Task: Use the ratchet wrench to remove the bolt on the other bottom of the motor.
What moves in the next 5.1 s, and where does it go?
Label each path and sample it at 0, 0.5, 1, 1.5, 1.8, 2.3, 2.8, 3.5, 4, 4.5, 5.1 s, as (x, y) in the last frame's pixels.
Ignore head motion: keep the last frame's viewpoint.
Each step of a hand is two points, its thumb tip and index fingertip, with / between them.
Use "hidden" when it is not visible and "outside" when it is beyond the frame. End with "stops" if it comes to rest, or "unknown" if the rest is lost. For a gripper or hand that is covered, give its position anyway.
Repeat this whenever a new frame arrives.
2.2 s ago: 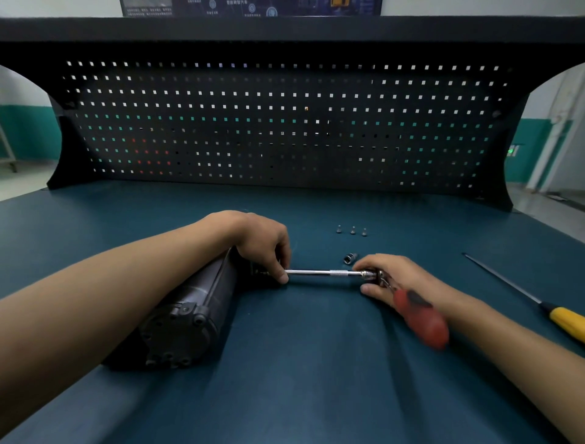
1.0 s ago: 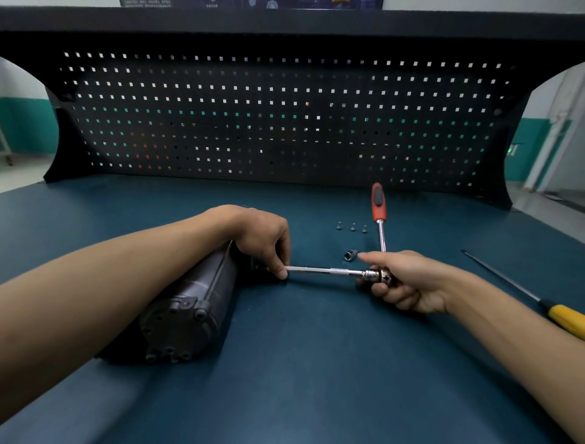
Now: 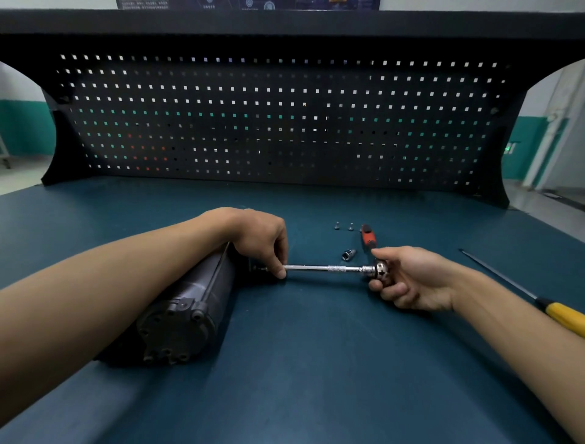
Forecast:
red-handled ratchet wrench with extension bar: (372, 247) (374, 230) (389, 267) (389, 279) (388, 285) (386, 238) (378, 233) (374, 245) (373, 245) (385, 230) (396, 252)
right hand: (368, 253)/(373, 274) (370, 264)/(359, 261) (372, 286)/(364, 271) (380, 294)/(360, 270) (374, 297)/(358, 271) (367, 273)/(359, 267) (362, 249)/(361, 268) (365, 247)/(365, 270) (366, 250)/(371, 273) (367, 262)/(360, 257) (362, 272)/(357, 266)

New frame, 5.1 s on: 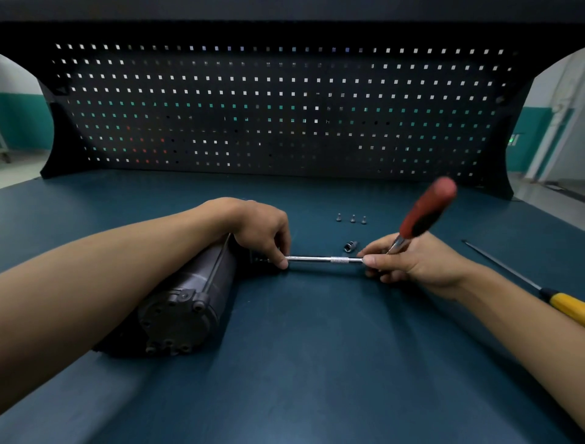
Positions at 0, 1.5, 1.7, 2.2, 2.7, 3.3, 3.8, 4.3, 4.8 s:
red-handled ratchet wrench with extension bar: (399, 243) (378, 219) (381, 211) (393, 254) (394, 250) (389, 211) (381, 215) (378, 232) (377, 233)
right hand: (365, 263)/(360, 257) (370, 246)/(362, 254) (370, 255)/(362, 249) (374, 282)/(371, 272) (374, 276)/(364, 256) (368, 247)/(354, 245) (365, 243)/(355, 251) (366, 238)/(360, 255) (368, 239)/(370, 256)

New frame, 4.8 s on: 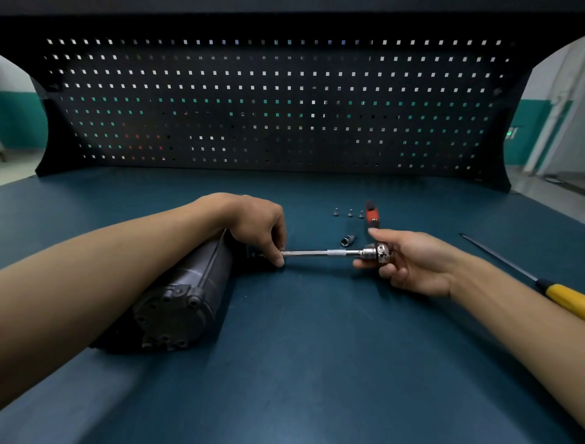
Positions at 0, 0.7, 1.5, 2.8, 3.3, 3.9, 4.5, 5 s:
red-handled ratchet wrench with extension bar: (374, 226) (387, 244) (383, 198) (373, 225) (382, 205) (394, 243) (388, 210) (377, 226)
right hand: (365, 233)/(367, 249) (369, 257)/(358, 255) (364, 223)/(354, 239) (365, 228)/(362, 251) (363, 245)/(356, 243) (360, 254)/(350, 256) (354, 232)/(353, 255) (357, 239)/(369, 254)

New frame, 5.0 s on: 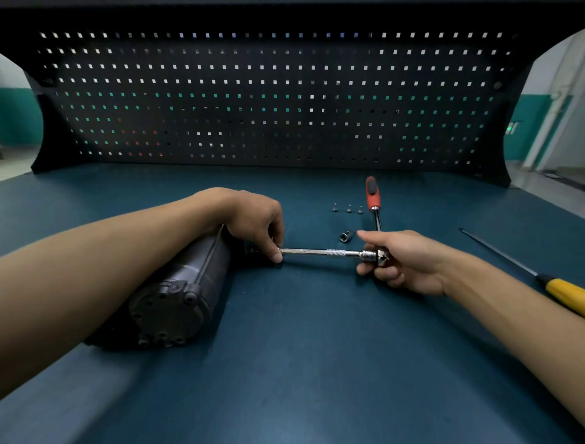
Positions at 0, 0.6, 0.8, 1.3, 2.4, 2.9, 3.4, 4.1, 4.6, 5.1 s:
red-handled ratchet wrench with extension bar: (377, 221) (372, 225) (373, 224) (377, 200) (388, 243) (384, 198) (380, 201) (378, 207) (377, 214) (375, 224)
right hand: (356, 234)/(368, 249) (362, 231)/(379, 252) (361, 230)/(377, 250) (357, 233)/(367, 242) (358, 254)/(358, 257) (351, 241)/(356, 242) (356, 227)/(357, 242) (368, 221)/(360, 241) (368, 221)/(370, 243) (369, 221)/(363, 247)

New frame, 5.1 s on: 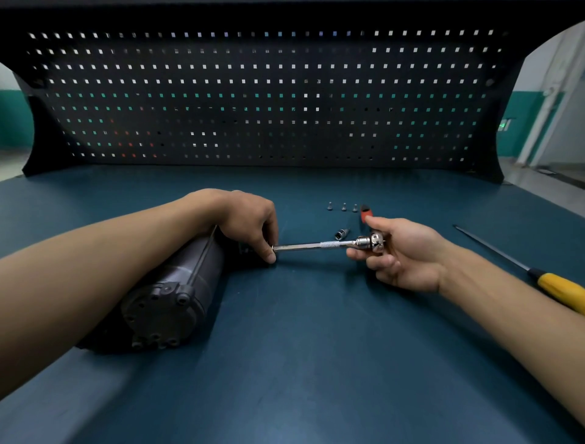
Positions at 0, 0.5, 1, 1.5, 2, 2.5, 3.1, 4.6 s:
red-handled ratchet wrench with extension bar: (369, 222) (371, 205) (373, 194) (383, 233) (383, 217) (376, 194) (374, 201) (372, 210)
right hand: (363, 219)/(357, 245) (356, 228)/(357, 236) (355, 238)/(355, 230) (359, 259)/(358, 261) (356, 254)/(346, 245) (354, 227)/(348, 232) (352, 226)/(351, 239) (358, 224)/(354, 242)

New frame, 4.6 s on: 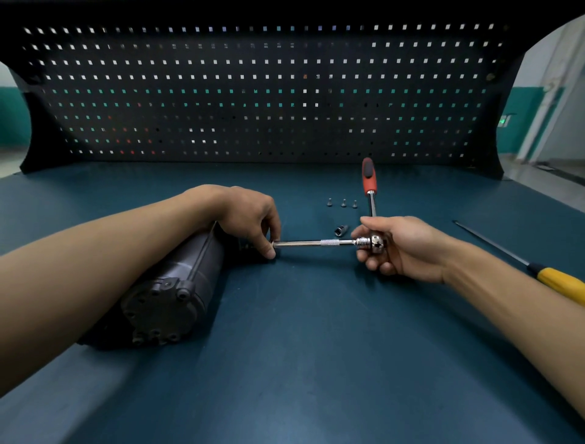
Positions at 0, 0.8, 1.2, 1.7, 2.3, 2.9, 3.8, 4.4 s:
red-handled ratchet wrench with extension bar: (372, 205) (380, 212) (381, 234) (386, 235) (383, 206) (376, 193) (372, 202) (370, 211)
right hand: (358, 219)/(354, 237) (356, 231)/(347, 231) (359, 237)/(342, 242) (354, 235)/(342, 220) (346, 218)/(340, 225) (347, 218)/(340, 232) (348, 220)/(343, 234) (349, 217)/(351, 234)

